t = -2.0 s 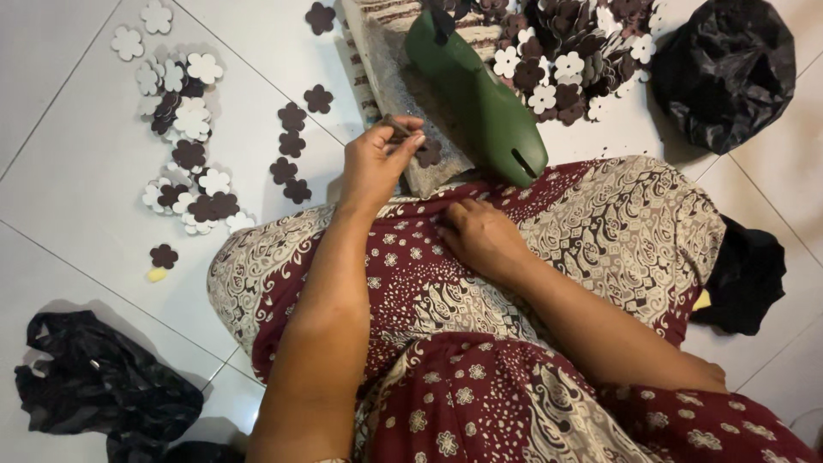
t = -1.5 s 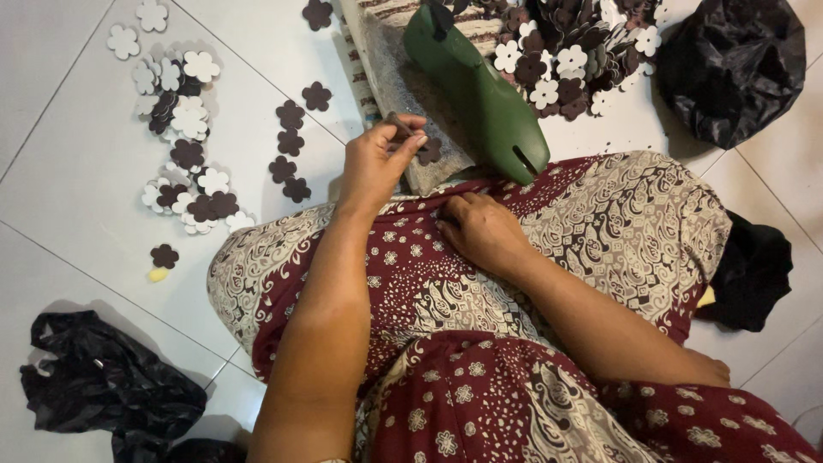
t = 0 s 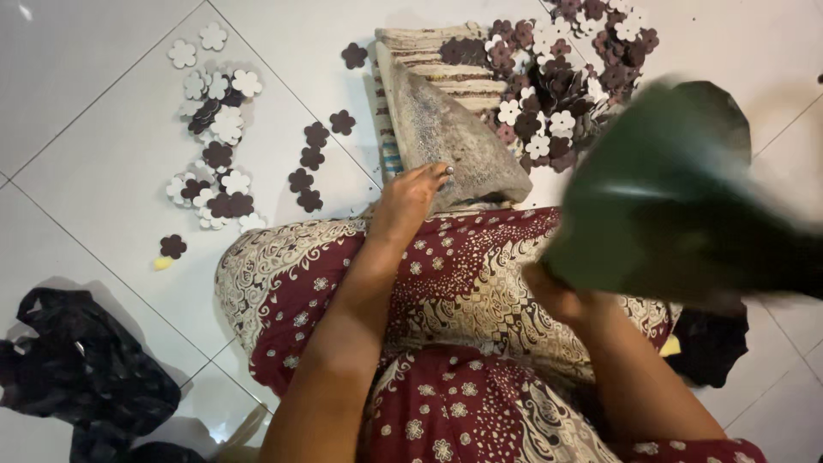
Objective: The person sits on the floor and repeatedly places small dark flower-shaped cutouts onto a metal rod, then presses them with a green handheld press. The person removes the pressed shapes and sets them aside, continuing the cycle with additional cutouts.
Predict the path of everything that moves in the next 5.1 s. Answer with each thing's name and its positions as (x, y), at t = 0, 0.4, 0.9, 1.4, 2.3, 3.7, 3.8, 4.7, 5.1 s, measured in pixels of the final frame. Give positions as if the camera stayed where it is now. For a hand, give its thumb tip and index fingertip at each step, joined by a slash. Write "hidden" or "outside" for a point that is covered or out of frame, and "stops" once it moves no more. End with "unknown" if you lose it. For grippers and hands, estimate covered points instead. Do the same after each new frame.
green plastic shoe last: (669, 206) (477, 175) (488, 160) (522, 137) (745, 156) (488, 103) (491, 104) (499, 106) (499, 106)
thin metal rod punch: (447, 171) (452, 167) (459, 161) (466, 154) (464, 152) (445, 142) (449, 143) (399, 118) (424, 132)
left hand: (437, 176)/(446, 177) (442, 175)/(447, 166) (448, 174)/(445, 158) (463, 154)/(466, 146) (461, 157)/(464, 146) (450, 146)/(449, 138) (453, 148)/(452, 137) (410, 119)/(409, 108) (435, 130)/(435, 122)
right hand: (510, 270)/(575, 210) (486, 249)/(525, 178) (490, 236)/(535, 168) (516, 232)/(554, 159) (562, 229)/(601, 171) (491, 161)/(534, 103) (490, 161)/(517, 121) (484, 160)/(490, 146) (461, 161)/(471, 134)

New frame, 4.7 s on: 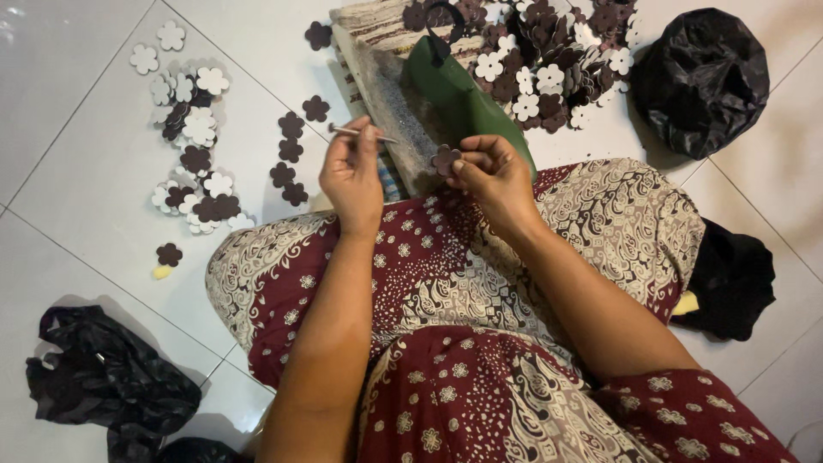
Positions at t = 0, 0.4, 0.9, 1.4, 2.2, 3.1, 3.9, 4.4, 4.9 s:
green plastic shoe last: (463, 103) (463, 103) (452, 105) (450, 103) (455, 102) (458, 152) (494, 142) (469, 149) (469, 97)
thin metal rod punch: (360, 134) (390, 143) (402, 148) (403, 148) (430, 154) hidden (444, 158) (436, 158) (427, 157)
dark brown flower cutout: (445, 161) (425, 161) (425, 162) (425, 162) hidden hidden hidden hidden (449, 161)
left hand: (371, 133)/(370, 121) (401, 140)/(400, 131) (414, 150)/(410, 143) (415, 151)/(412, 144) (429, 163)/(426, 152) (434, 164)/(431, 151) (442, 163)/(439, 157) (426, 169)/(436, 161) (437, 163)/(435, 150)
right hand: (458, 163)/(464, 146) (435, 165)/(441, 137) (453, 171)/(493, 95) (454, 169)/(492, 97) (467, 180)/(505, 97) (476, 241)/(508, 157) (491, 247)/(539, 168) (475, 233)/(514, 155) (463, 176)/(485, 130)

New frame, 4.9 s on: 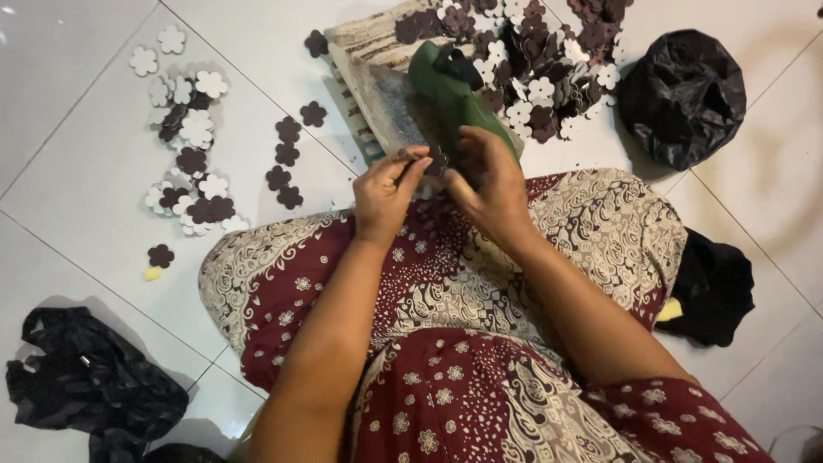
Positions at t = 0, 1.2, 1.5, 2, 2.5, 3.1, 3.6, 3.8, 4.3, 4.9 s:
thin metal rod punch: (414, 157) (361, 140) (340, 131) (354, 94) (311, 90) (256, 84) (350, 91) (301, 85) (350, 89) (385, 103)
dark brown flower cutout: (436, 161) (475, 141) hidden hidden hidden hidden hidden hidden hidden hidden
dark brown flower cutout: (316, 42) (316, 42) (316, 42) (316, 42) (302, 36) (337, 74) (399, 131) (387, 162) (399, 124) (407, 127)
left hand: (424, 162)/(422, 150) (361, 145)/(373, 144) (349, 134)/(359, 124) (363, 97)/(368, 83) (259, 76)/(250, 58) (270, 83)/(260, 66) (360, 93)/(359, 75) (320, 85)/(310, 65) (368, 93)/(358, 70) (400, 111)/(393, 88)
right hand: (450, 176)/(472, 131) (482, 149)/(486, 125) (464, 178)/(463, 194) (420, 183)/(400, 146) (299, 61)/(262, 14) (326, 61)/(316, 47) (395, 127)/(397, 110) (383, 149)/(379, 144) (405, 116)/(391, 86) (461, 165)/(499, 107)

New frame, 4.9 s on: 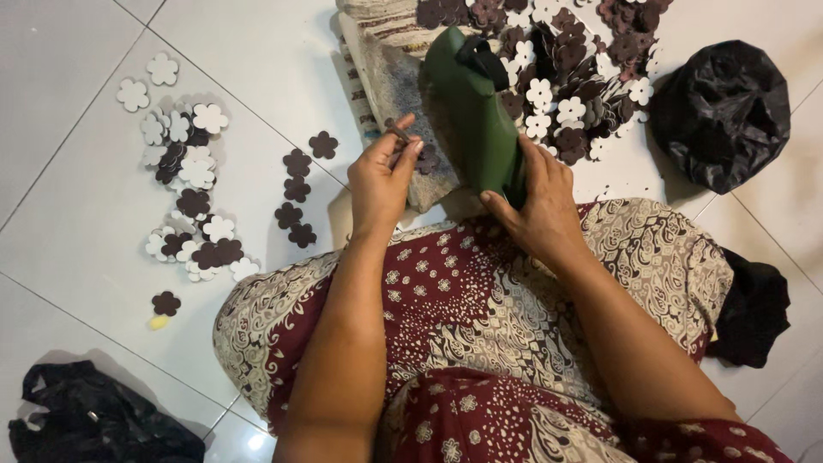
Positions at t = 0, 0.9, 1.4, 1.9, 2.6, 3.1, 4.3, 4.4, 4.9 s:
green plastic shoe last: (473, 116) (468, 108) (720, 167) (468, 165) (465, 158) (612, 185) (559, 148) (730, 264) (479, 126)
thin metal rod punch: (403, 135) (436, 151) (432, 146) hidden hidden (433, 146) stops
left hand: (419, 143)/(410, 118) (437, 159)/(437, 143) (432, 160)/(433, 143) (415, 168)/(426, 156) (422, 161)/(427, 148) (431, 152)/(435, 142) (430, 159)/(432, 152) (432, 156)/(436, 151) (425, 160)/(427, 139)
right hand: (486, 199)/(527, 136) (459, 191)/(523, 106) (500, 266)/(525, 199) (481, 264)/(518, 165) (480, 256)/(509, 156) (486, 254)/(532, 161) (511, 285)/(570, 181) (564, 294)/(664, 188) (481, 218)/(531, 131)

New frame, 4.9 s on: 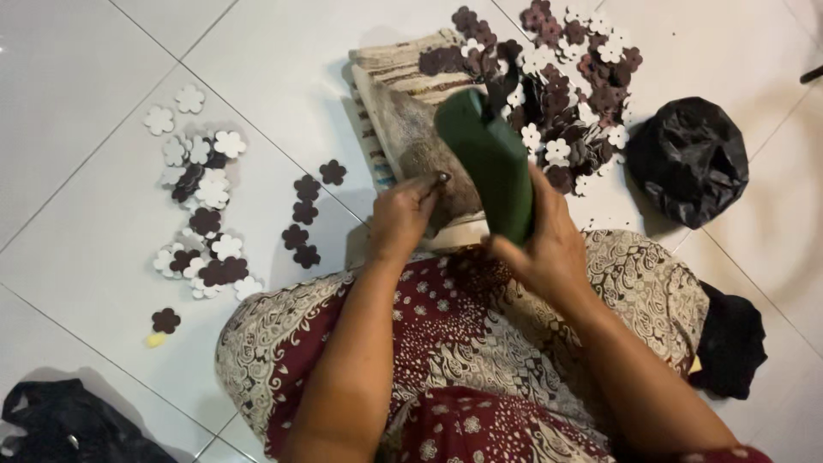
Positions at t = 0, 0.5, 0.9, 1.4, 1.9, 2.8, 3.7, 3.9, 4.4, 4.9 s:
green plastic shoe last: (489, 161) (476, 134) (476, 134) (476, 134) (476, 134) (476, 134) (479, 145) (479, 145) (476, 139) (486, 160)
thin metal rod punch: (442, 177) (441, 172) (439, 174) (379, 157) (371, 153) (355, 144) (418, 167) (419, 167) (436, 174) (448, 177)
dark brown flower cutout: hidden (457, 180) (457, 184) (475, 177) hidden hidden hidden hidden hidden hidden
dark brown flower cutout: (333, 172) (333, 172) (333, 172) (333, 172) (333, 172) (420, 188) (434, 188) stops
left hand: (439, 189)/(441, 171) (445, 177)/(445, 164) (449, 181)/(446, 172) (399, 152)/(400, 141) (392, 160)/(391, 152) (375, 144)/(369, 126) (431, 172)/(431, 166) (431, 174)/(432, 168) (444, 183)/(447, 172) (443, 185)/(446, 175)
right hand: (490, 242)/(535, 166) (457, 201)/(477, 171) (461, 194)/(473, 175) (488, 185)/(499, 161) (380, 178)/(366, 163) (418, 191)/(412, 173) (508, 200)/(523, 166) (507, 203)/(521, 168) (484, 203)/(525, 152) (493, 242)/(534, 171)

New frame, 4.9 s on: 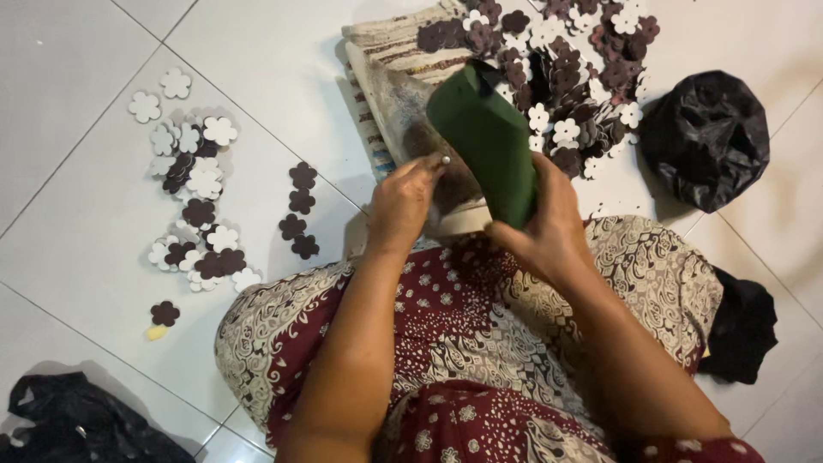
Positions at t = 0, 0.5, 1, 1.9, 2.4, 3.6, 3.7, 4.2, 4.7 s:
green plastic shoe last: (486, 141) (476, 190) (486, 176) (713, 260) (495, 165) (472, 174) (494, 146) (476, 115) (492, 122)
thin metal rod punch: (445, 161) (430, 164) (415, 168) (441, 157) (441, 162) (433, 163) (432, 163) (432, 149) (438, 161)
dark brown flower cutout: (432, 171) (432, 171) (432, 171) hidden hidden hidden (439, 165) (447, 169) (461, 169)
left hand: (440, 169)/(443, 159) (433, 177)/(434, 171) (399, 174)/(425, 143) (443, 163)/(447, 157) (436, 174)/(437, 166) (430, 178)/(435, 172) (431, 171)/(443, 152) (435, 155)/(434, 142) (446, 168)/(447, 159)
right hand: (492, 230)/(537, 153) (499, 276)/(525, 194) (492, 259)/(526, 174) (547, 286)/(656, 193) (493, 269)/(537, 174) (484, 263)/(518, 175) (489, 241)/(533, 162) (470, 183)/(495, 135) (463, 179)/(475, 159)

